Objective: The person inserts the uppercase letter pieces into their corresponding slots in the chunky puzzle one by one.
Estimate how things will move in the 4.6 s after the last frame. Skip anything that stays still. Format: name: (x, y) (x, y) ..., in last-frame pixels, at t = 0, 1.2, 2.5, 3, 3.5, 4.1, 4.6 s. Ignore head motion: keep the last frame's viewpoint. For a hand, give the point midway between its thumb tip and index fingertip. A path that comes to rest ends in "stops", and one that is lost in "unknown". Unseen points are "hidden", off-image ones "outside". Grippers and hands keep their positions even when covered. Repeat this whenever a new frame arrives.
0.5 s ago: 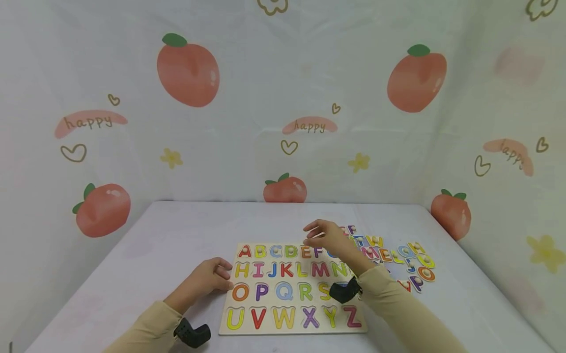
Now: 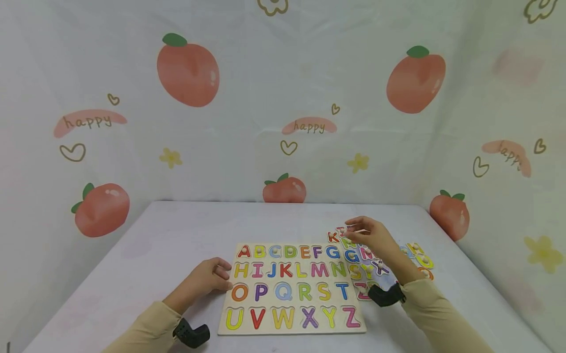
orange letter E piece: hidden (385, 255) (356, 234) (317, 236) (304, 251) stops
right hand: (344, 230) (382, 254) (352, 234) (315, 238) (302, 251) stops

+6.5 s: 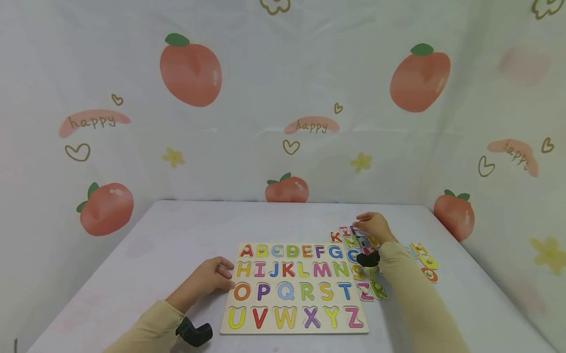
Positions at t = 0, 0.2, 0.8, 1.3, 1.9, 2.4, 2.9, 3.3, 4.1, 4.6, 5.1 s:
purple letter F piece: (355, 230) (355, 230) (354, 228) (345, 219) (324, 236) (318, 250) stops
right hand: (355, 223) (354, 228) (353, 230) (345, 219) (324, 238) (317, 251) (317, 253) (317, 253) (325, 243) (351, 237) (352, 254)

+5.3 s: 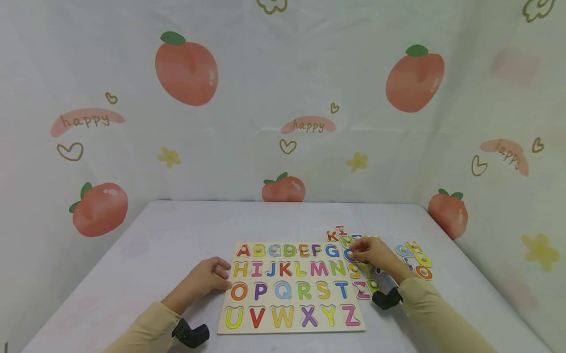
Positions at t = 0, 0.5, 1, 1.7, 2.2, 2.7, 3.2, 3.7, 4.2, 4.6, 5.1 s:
blue letter G piece: (350, 254) (350, 254) (346, 244) (330, 251) stops
right hand: (348, 255) (348, 256) (345, 247) (330, 251) (330, 251) (330, 253) (330, 252) (347, 239) (388, 232) (413, 239) (417, 242)

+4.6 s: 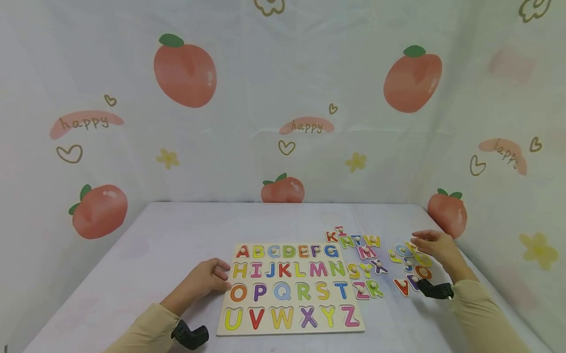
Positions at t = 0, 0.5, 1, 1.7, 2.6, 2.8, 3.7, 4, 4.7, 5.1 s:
yellow letter H piece: (413, 247) (413, 247) (413, 247) (402, 231) (298, 240) (274, 249) (240, 267) stops
right hand: (412, 239) (416, 242) (413, 246) (401, 233) (296, 242) (272, 251) (237, 270) (234, 271) (235, 269) (263, 249)

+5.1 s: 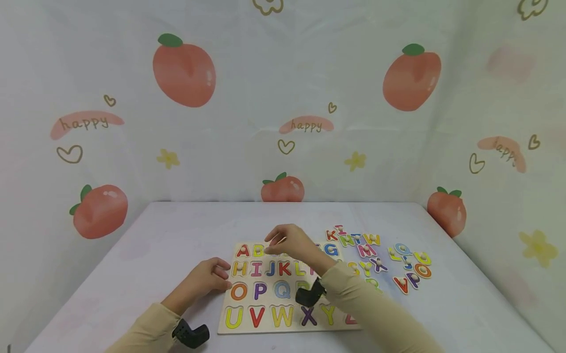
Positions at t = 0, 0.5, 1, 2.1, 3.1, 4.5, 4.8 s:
pink letter I piece: (341, 229) (341, 229) (341, 229) (340, 229) (321, 220) (256, 268) (256, 268)
right hand: (263, 248) (333, 236) (353, 232) (338, 229) (317, 218) (250, 270) (250, 271)

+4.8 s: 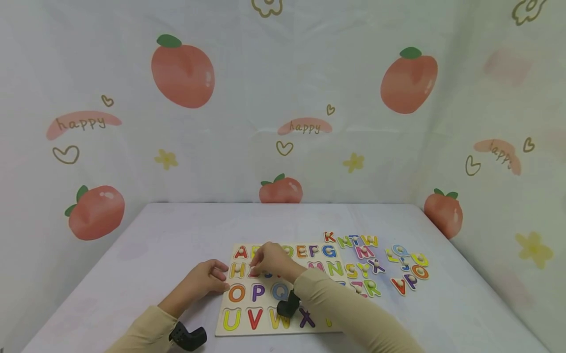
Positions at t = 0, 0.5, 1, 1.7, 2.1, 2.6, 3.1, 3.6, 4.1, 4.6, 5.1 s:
blue letter J piece: (405, 266) (405, 266) (405, 266) (405, 266) (405, 266) (405, 266) (405, 264) (405, 265) (386, 249) (328, 246) (284, 260)
right hand: (248, 273) (248, 273) (268, 251) (341, 245) (377, 249) (405, 255) (405, 264) (405, 264) (384, 249) (329, 243) (281, 259)

